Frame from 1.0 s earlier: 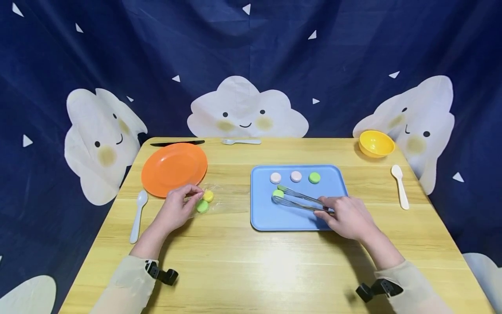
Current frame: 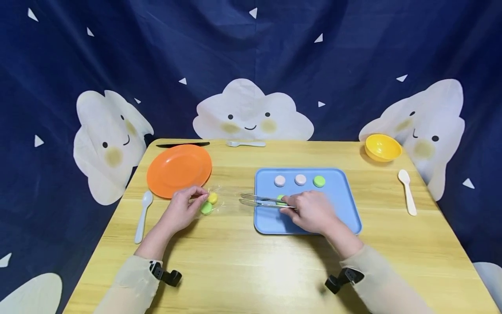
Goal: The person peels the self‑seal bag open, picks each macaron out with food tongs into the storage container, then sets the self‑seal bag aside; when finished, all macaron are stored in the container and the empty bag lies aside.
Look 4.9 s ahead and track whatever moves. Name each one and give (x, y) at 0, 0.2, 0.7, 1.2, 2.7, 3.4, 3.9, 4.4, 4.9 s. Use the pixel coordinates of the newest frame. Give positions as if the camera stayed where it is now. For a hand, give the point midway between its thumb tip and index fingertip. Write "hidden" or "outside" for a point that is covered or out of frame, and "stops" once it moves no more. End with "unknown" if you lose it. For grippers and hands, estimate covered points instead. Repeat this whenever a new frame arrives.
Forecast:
metal food tongs: (271, 202) (260, 203) (244, 199) (237, 201) (298, 198) (330, 207) (327, 206) (289, 201) (265, 199)
yellow macaron: (213, 198) (213, 198) (213, 198) hidden (268, 187) (303, 195) stops
right hand: (281, 210) (267, 208) (249, 204) (243, 208) (308, 210) (341, 218) (337, 217) (296, 209) (271, 203)

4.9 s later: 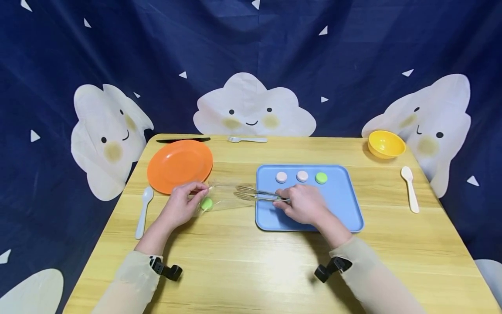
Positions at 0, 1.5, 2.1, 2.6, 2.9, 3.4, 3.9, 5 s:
metal food tongs: (267, 196) (236, 205) (259, 201) (293, 195) (317, 195) (347, 202) (355, 209) (382, 194)
green macaron: (207, 204) (206, 205) (228, 198) (261, 188) (285, 184) (316, 187) (323, 196) (323, 196)
right hand: (272, 200) (245, 212) (266, 206) (303, 205) (327, 206) (359, 210) (366, 218) (392, 218)

